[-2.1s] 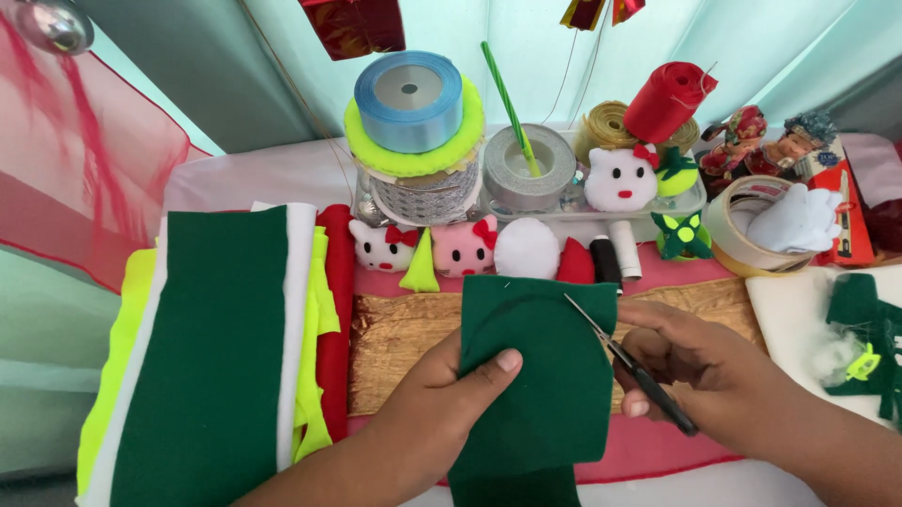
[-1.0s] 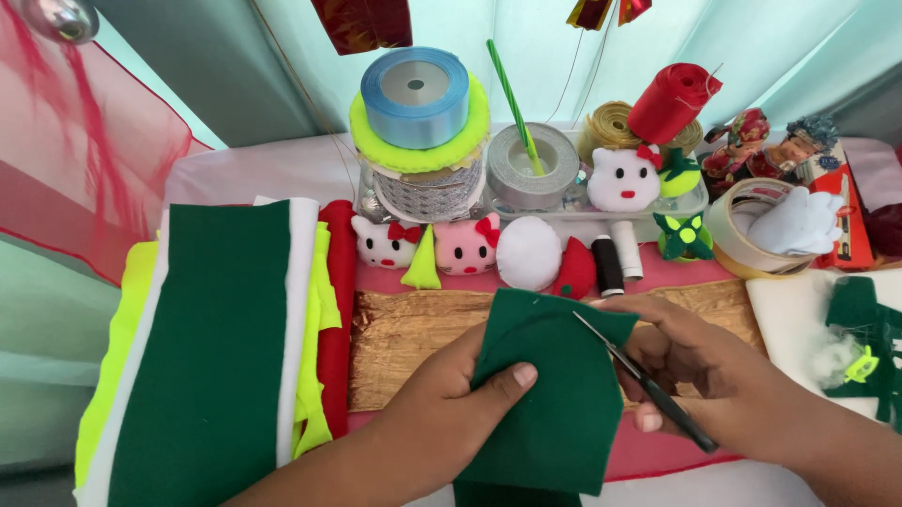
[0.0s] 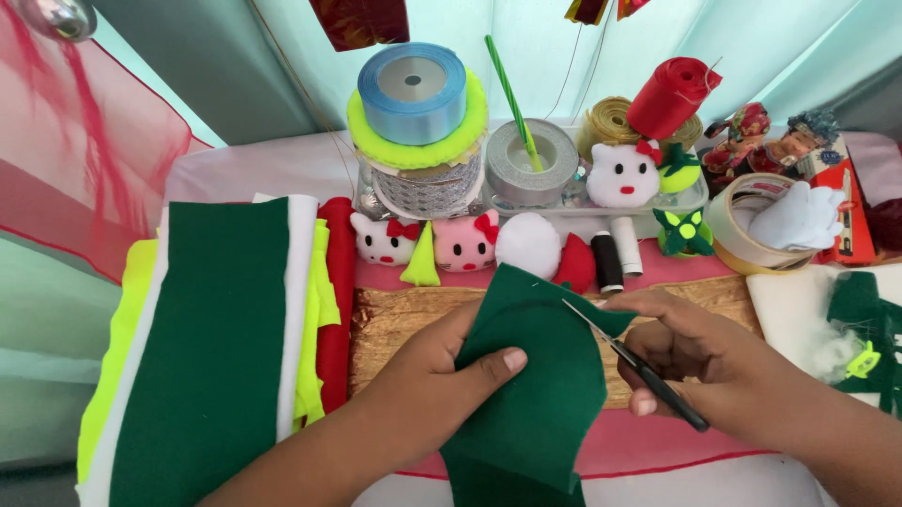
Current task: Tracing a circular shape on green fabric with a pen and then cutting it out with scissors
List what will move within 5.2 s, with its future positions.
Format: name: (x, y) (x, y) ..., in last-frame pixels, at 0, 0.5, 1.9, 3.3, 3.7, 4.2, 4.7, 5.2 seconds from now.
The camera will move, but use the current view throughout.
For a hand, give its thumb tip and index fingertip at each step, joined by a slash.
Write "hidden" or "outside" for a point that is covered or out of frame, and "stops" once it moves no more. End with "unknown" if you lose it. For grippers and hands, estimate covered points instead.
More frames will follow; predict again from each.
dark green felt strip: (533, 380) (523, 380) (517, 398) (516, 412) (505, 413) (521, 437) (521, 439) (512, 438)
black-handled scissors: (634, 363) (631, 359) (631, 377) (628, 390) (624, 388) (628, 403) (624, 406) (619, 400)
left hand: (519, 348)/(527, 296) (512, 345)/(517, 281) (513, 359)/(524, 303) (512, 370)/(530, 319) (501, 367)/(519, 314) (514, 397)/(539, 335) (515, 402)/(543, 340) (502, 397)/(540, 342)
right hand: (628, 403)/(598, 307) (628, 402)/(601, 302) (625, 418)/(587, 318) (626, 434)/(579, 323) (623, 433)/(578, 327) (629, 435)/(581, 336) (640, 419)/(582, 333) (626, 440)/(581, 336)

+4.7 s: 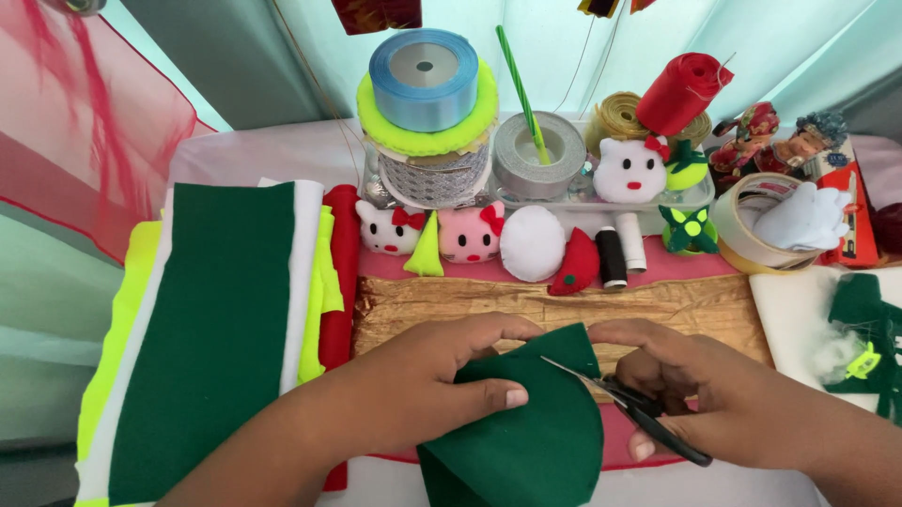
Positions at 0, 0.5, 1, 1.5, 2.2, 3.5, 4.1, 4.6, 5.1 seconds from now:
dark green felt strip: (524, 430) (515, 428) (517, 439) (528, 454) (529, 459) (523, 447) (493, 338) (520, 338) (553, 340)
black-handled scissors: (626, 401) (621, 395) (632, 411) (627, 421) (622, 420) (631, 380) (698, 361) (672, 312) (653, 325)
small green felt scrap: hidden hidden hidden hidden hidden (592, 381) (641, 378) stops
left hand: (520, 393)/(548, 332) (507, 387)/(545, 334) (510, 394)/(550, 345) (522, 417)/(562, 372) (527, 425)/(566, 375) (520, 402)/(559, 335) (460, 276)/(466, 234) (464, 285)/(494, 258) (532, 351)/(539, 289)
right hand: (640, 415)/(586, 328) (626, 435)/(584, 331) (631, 449)/(579, 344) (619, 464)/(564, 379) (614, 467)/(568, 393) (633, 416)/(582, 351) (689, 377)/(617, 298) (628, 370)/(642, 301) (609, 363)/(622, 297)

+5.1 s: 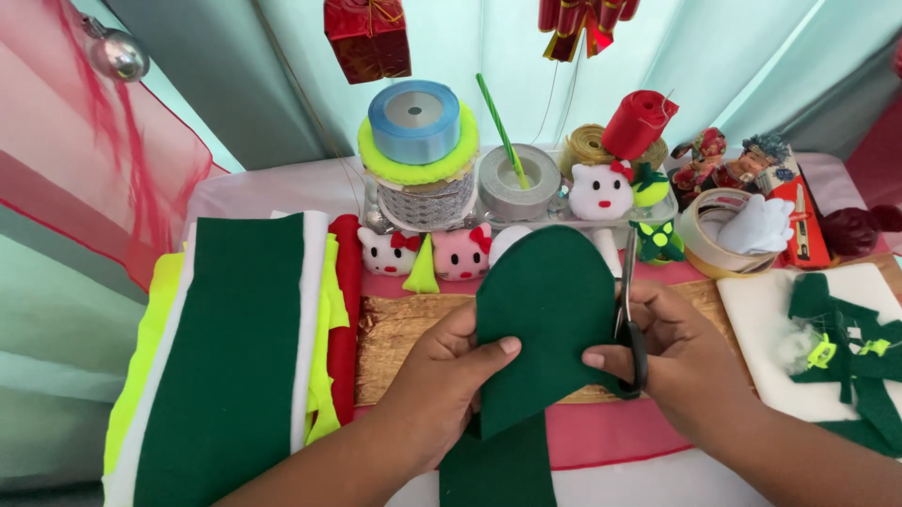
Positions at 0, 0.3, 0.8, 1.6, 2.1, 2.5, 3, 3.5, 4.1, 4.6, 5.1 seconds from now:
dark green felt strip: (538, 338) (541, 341) (550, 350) (548, 411) (534, 410) (536, 416) stops
black-handled scissors: (627, 321) (647, 302) (675, 281) (621, 345) (647, 372) (651, 378) (649, 387) (644, 388) (640, 385) (636, 383) (633, 381)
left hand: (518, 344)/(523, 292) (520, 347)/(525, 297) (520, 356)/(537, 311) (524, 374)/(549, 359) (520, 349)/(511, 386) (522, 355)/(535, 365) (523, 361)/(535, 370) (524, 360)/(535, 370) (522, 360)/(535, 365) (522, 358)/(536, 371) (521, 356)/(533, 373)
right hand: (590, 357)/(599, 298) (608, 332)/(617, 281) (647, 304)/(650, 256) (606, 379)/(614, 314) (644, 408)/(616, 358) (653, 407)/(618, 370) (648, 416)/(618, 379) (645, 416)/(613, 381) (645, 411)/(610, 378) (642, 411)/(612, 378) (639, 419)/(613, 377)

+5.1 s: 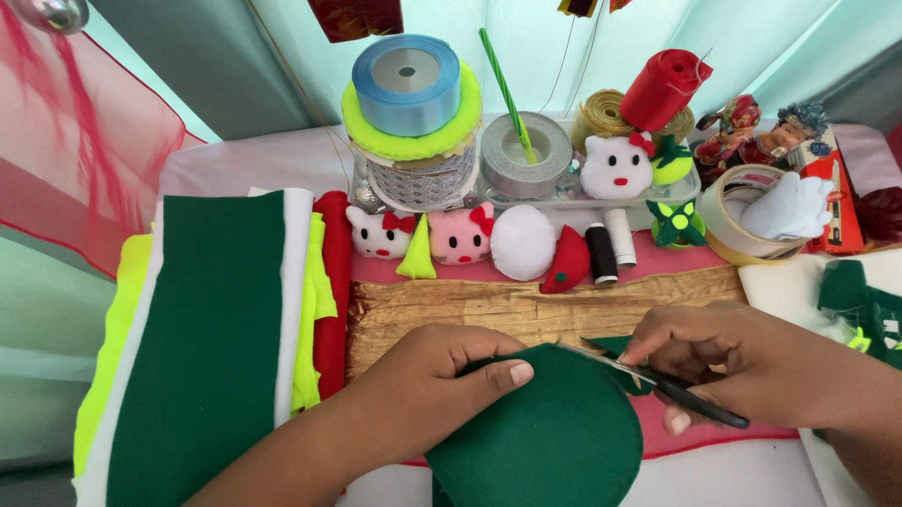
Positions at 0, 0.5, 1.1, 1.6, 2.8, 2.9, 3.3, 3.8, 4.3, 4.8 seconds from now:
dark green felt strip: (540, 430) (541, 429) (560, 453) (561, 450) (560, 451) (560, 450) (559, 447) (560, 448) (534, 352) (524, 333)
black-handled scissors: (648, 380) (682, 371) (666, 398) (654, 398) (648, 396) (649, 395) (644, 392) (647, 384) (670, 273) (640, 322)
left hand: (530, 362)/(542, 377) (528, 365)/(543, 364) (554, 395)/(523, 427) (550, 392)/(561, 402) (549, 391)/(558, 406) (549, 392)/(554, 412) (548, 389)/(555, 402) (549, 389)/(539, 420) (489, 302)/(484, 278) (482, 302)/(487, 269)
right hand: (654, 422)/(626, 375) (682, 414)/(643, 361) (679, 429)/(634, 391) (662, 436)/(627, 396) (654, 423)/(619, 388) (655, 428)/(618, 387) (653, 418)/(618, 383) (665, 394)/(625, 375) (654, 295)/(649, 253) (645, 339)/(610, 280)

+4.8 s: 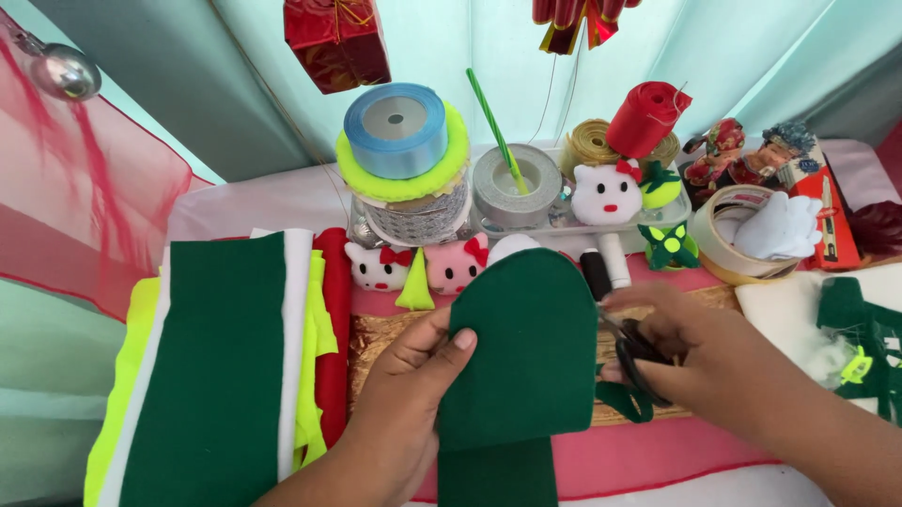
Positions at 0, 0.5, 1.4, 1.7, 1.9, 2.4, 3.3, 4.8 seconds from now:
dark green felt strip: (516, 366) (501, 350) (548, 371) (576, 351) (610, 361) (616, 355) (605, 380) (513, 345)
black-handled scissors: (630, 352) (621, 383) (651, 436) stops
left hand: (473, 337)/(479, 302) (451, 321)/(451, 285) (494, 351)/(501, 324) (543, 418)/(561, 345) (553, 456)/(575, 395) (536, 479)/(601, 422) (546, 431)/(529, 322) (435, 313)/(441, 284)
right hand: (641, 366)/(603, 307) (641, 403)/(592, 347) (603, 389)/(582, 387) (638, 343)/(610, 324) (711, 294)/(691, 269) (707, 266)/(694, 235) (631, 359)/(601, 292) (634, 387)/(640, 387)

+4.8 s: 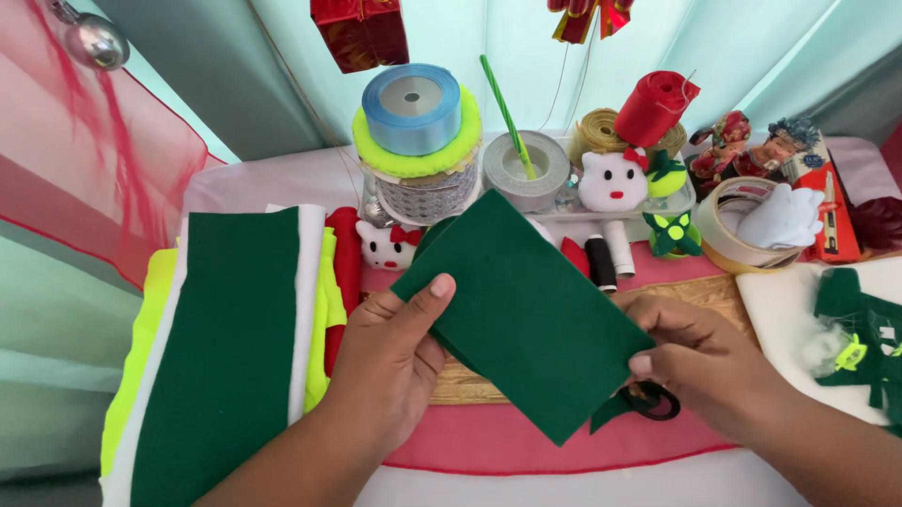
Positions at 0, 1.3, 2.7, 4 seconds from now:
dark green felt strip: (521, 317) (559, 322) (578, 336) (573, 329)
left hand: (448, 282)/(453, 257) (495, 326)/(480, 324) (496, 306)/(500, 321) (503, 312)/(512, 311)
right hand: (636, 360)/(641, 361) (652, 334)/(691, 351) (669, 281)/(674, 243) (645, 292)/(628, 281)

